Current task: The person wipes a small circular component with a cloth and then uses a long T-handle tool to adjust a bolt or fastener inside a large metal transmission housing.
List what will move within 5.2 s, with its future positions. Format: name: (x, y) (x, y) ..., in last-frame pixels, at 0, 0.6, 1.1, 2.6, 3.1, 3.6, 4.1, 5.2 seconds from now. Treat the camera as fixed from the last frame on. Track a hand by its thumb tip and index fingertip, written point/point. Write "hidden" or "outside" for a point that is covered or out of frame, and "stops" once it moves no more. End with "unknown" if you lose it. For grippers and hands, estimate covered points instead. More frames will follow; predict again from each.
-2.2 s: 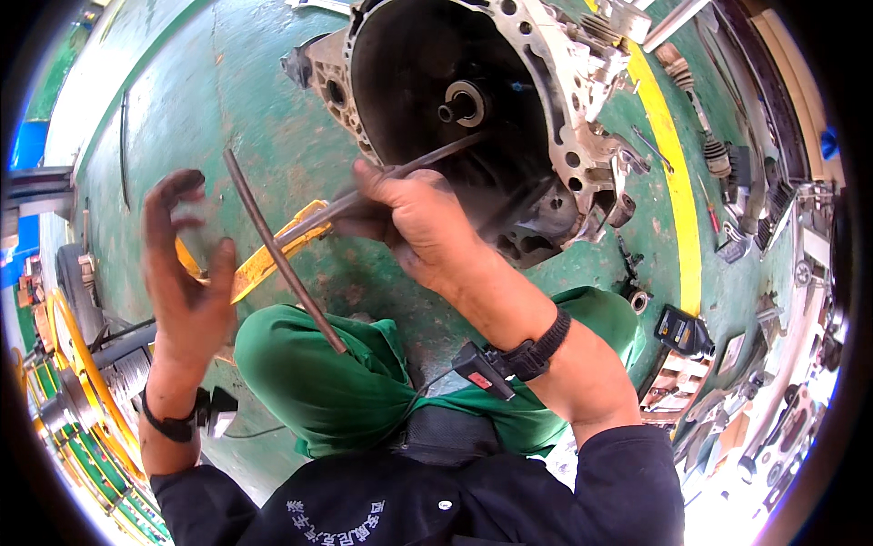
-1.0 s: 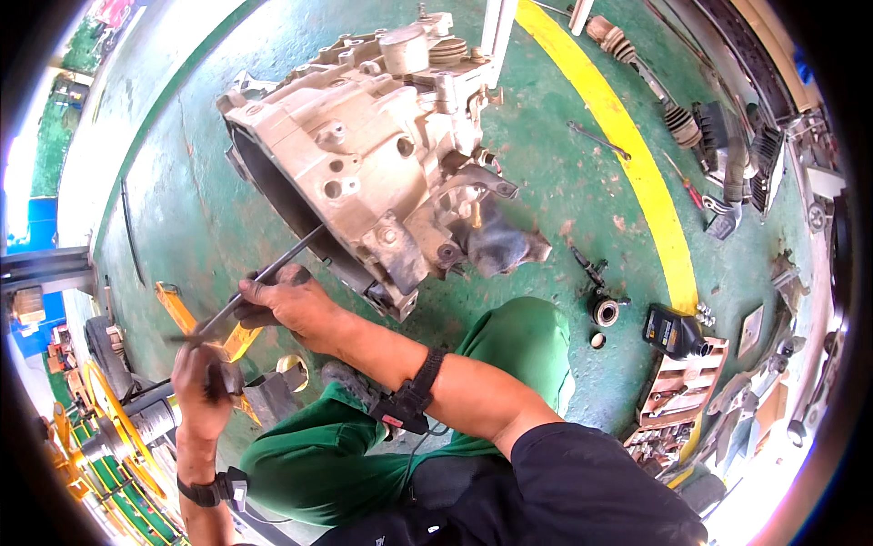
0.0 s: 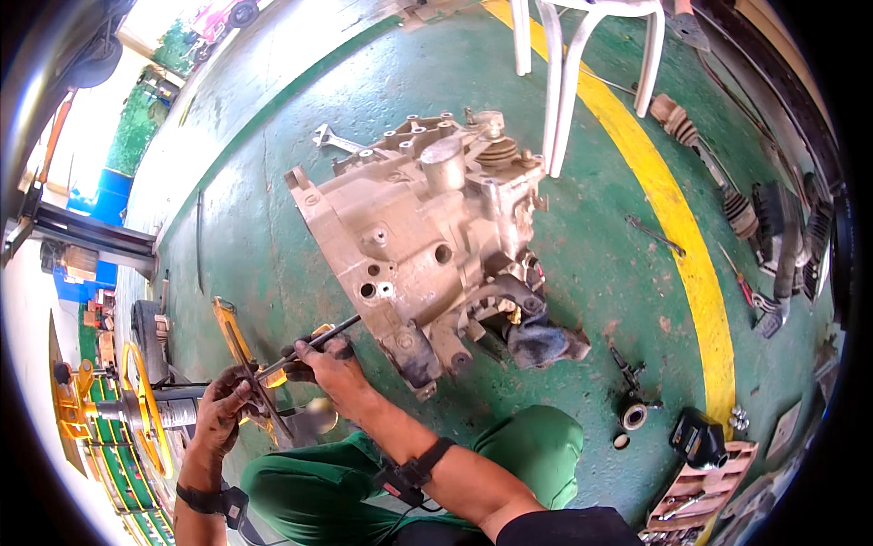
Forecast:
long metal T-handle wrench: (293, 355) (289, 364) (284, 358) (307, 347) (313, 350) (319, 352) (324, 362) (327, 354)
left hand: (248, 383)/(256, 376) (243, 389)/(248, 384) (243, 379)/(242, 362) (285, 384)/(295, 369) (268, 371)/(293, 371) (295, 378)/(301, 365) (294, 390)/(292, 374) (293, 368)/(303, 382)
right hand: (298, 345)/(295, 350) (302, 351)/(294, 355) (310, 349)/(301, 350) (344, 310)/(337, 313) (347, 313)/(341, 315) (349, 315)/(344, 313) (352, 317)/(345, 325) (361, 302)/(355, 314)

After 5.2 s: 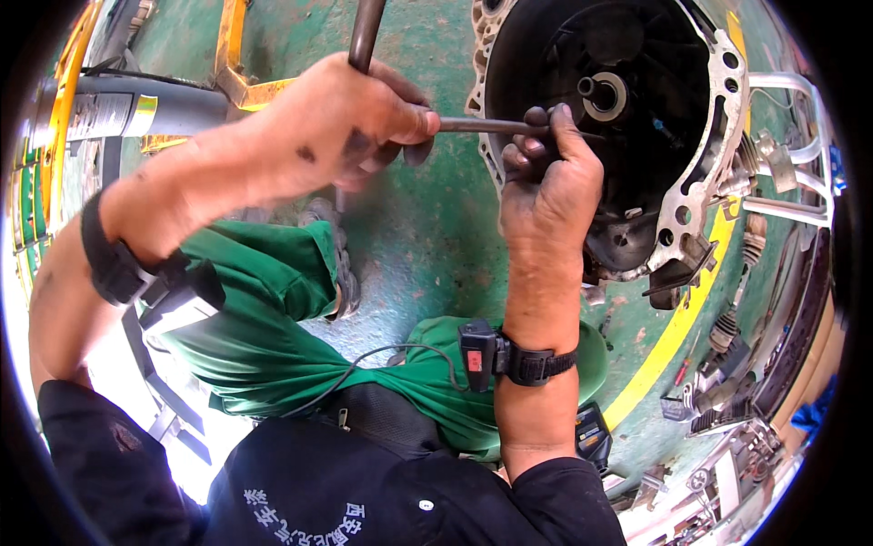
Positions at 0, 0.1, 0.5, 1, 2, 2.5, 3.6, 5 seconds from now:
long metal T-handle wrench: (484, 126) (492, 105) (478, 128) (460, 117) (499, 16) (505, 14) (424, 27) (481, 127)
left hand: (432, 109)/(420, 140) (433, 108)/(420, 125) (370, 149)/(395, 120) (357, 145)/(349, 121) outside/(438, 5) (433, 5)/(422, 2) (318, 47)/(293, 56) (395, 105)/(396, 133)
right hand: (572, 109)/(548, 111) (575, 105)/(552, 106) (560, 117)/(541, 116) (555, 104)/(529, 106) (582, 30)/(550, 28) (580, 31)/(555, 21) (519, 29)/(487, 30) (557, 114)/(528, 124)

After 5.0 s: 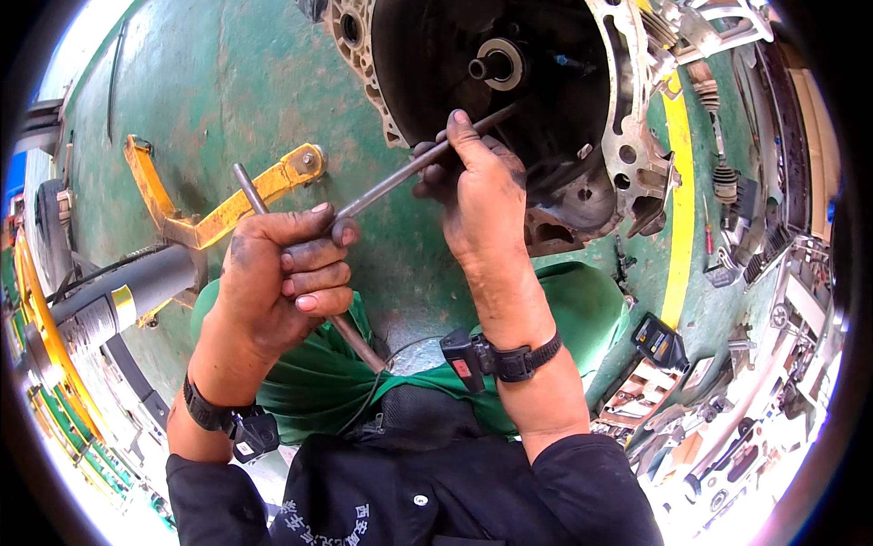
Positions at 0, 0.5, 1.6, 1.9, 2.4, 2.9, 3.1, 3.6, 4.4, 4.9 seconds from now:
long metal T-handle wrench: (402, 175) (401, 176) (390, 173) (391, 165) (417, 154) (423, 153) (400, 156) (381, 169) (396, 169) (396, 172)
left hand: (320, 204)/(335, 232) (329, 200)/(338, 230) (342, 193)/(335, 234) (338, 187)/(327, 229) (333, 190)/(325, 231) (331, 217)/(330, 221) (319, 218)/(323, 214) (353, 230)/(335, 200) (346, 219)/(341, 199) (343, 219)/(340, 201)
right hand: (460, 115)/(442, 139) (452, 116)/(422, 139) (425, 133)/(402, 150) (421, 127)/(393, 145) (389, 159)/(399, 187) (183, 103)/(207, 148) (184, 116)/(213, 147) (203, 130)/(224, 149) (208, 164)/(220, 178) (224, 150)/(230, 198)

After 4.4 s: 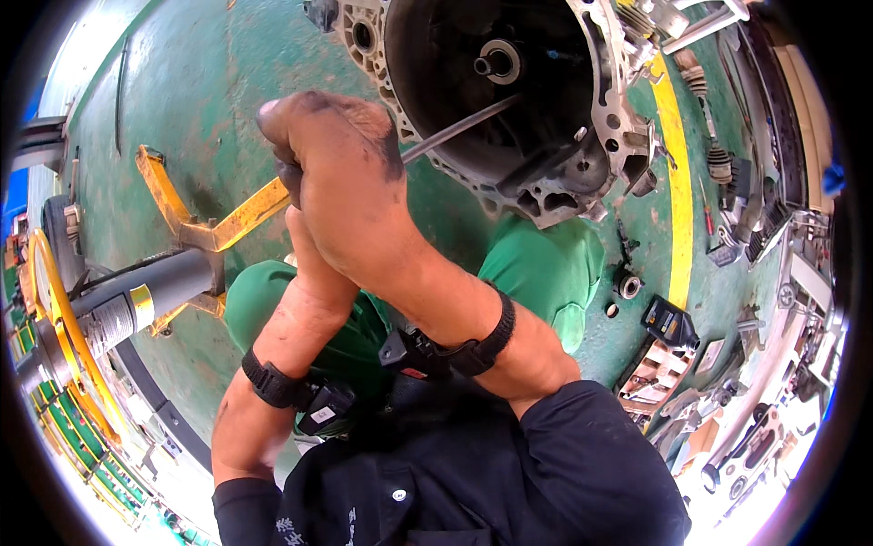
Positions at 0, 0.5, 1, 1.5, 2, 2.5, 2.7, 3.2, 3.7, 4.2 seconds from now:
long metal T-handle wrench: (420, 149) (421, 151) (426, 147) (434, 141) (390, 127) (399, 53) (404, 52) (393, 52) (384, 53) (391, 50)
left hand: (371, 203)/(365, 185) (369, 202)/(365, 186) (370, 205)/(366, 190) (378, 213)/(381, 199) (295, 223)/(303, 220) (306, 102)/(310, 129) (305, 96)/(308, 113) (317, 96)/(313, 91) (332, 92)/(309, 67) (313, 79)/(311, 68)
right hand: (269, 131)/(276, 146) (289, 117)/(288, 159) (300, 132)/(289, 161) (288, 141)/(307, 163) (176, 161)/(207, 154) (221, 36)/(231, 52) (230, 30)/(241, 39) outside/(234, 56) (241, 2)/(249, 48) (256, 12)/(265, 58)

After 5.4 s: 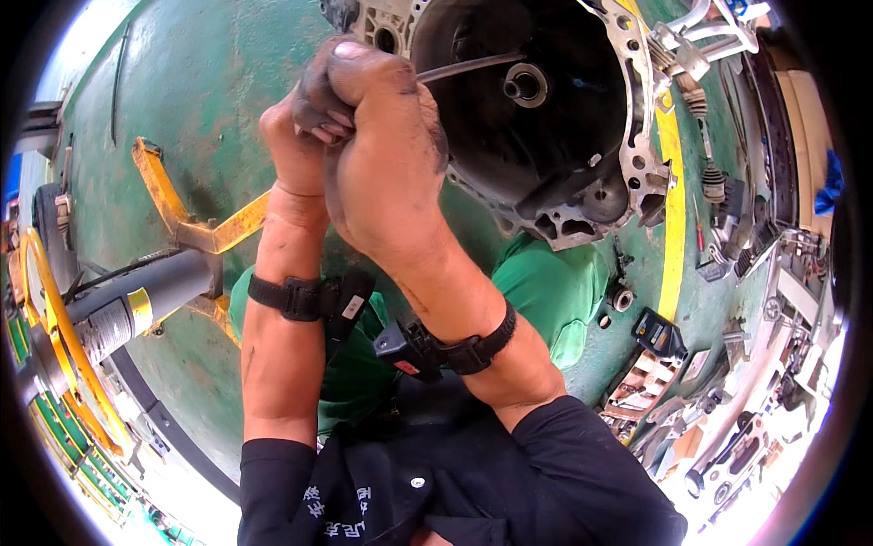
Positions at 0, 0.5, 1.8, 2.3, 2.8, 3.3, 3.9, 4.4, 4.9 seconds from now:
long metal T-handle wrench: (436, 74) (399, 73) (450, 59) (423, 73) (419, 73) (417, 74) (418, 73) (419, 73) (354, 73)
left hand: (335, 101)/(336, 105) (355, 74)/(355, 79) (351, 113)/(347, 117) (369, 121)/(354, 118) (370, 120)/(359, 118) (370, 115)/(357, 112) (371, 107)/(360, 97) (365, 105)/(352, 88) (340, 71)/(353, 77)
right hand: (341, 56)/(338, 114) (409, 88)/(422, 53) (286, 20)/(310, 48) (275, 1)/(267, 57) outside/(272, 52) outside/(291, 48) outside/(291, 52) outside/(310, 60) (353, 24)/(360, 27)

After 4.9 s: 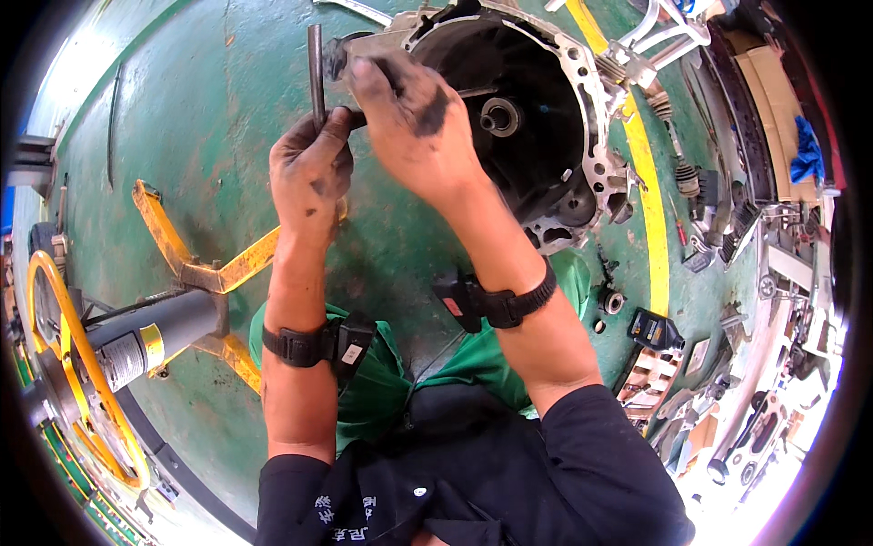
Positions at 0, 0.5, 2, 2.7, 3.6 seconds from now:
long metal T-handle wrench: (359, 119) (381, 120) (378, 121) (410, 109) (406, 113)
left hand: (348, 117)/(357, 122) (339, 113)/(355, 118) (331, 117)/(334, 124) (344, 118)/(351, 124) (316, 61)/(320, 88)
right hand: (362, 78)/(364, 80) (402, 125)/(395, 104) (395, 122)/(389, 109) (388, 163)/(399, 160) (321, 150)/(332, 138)

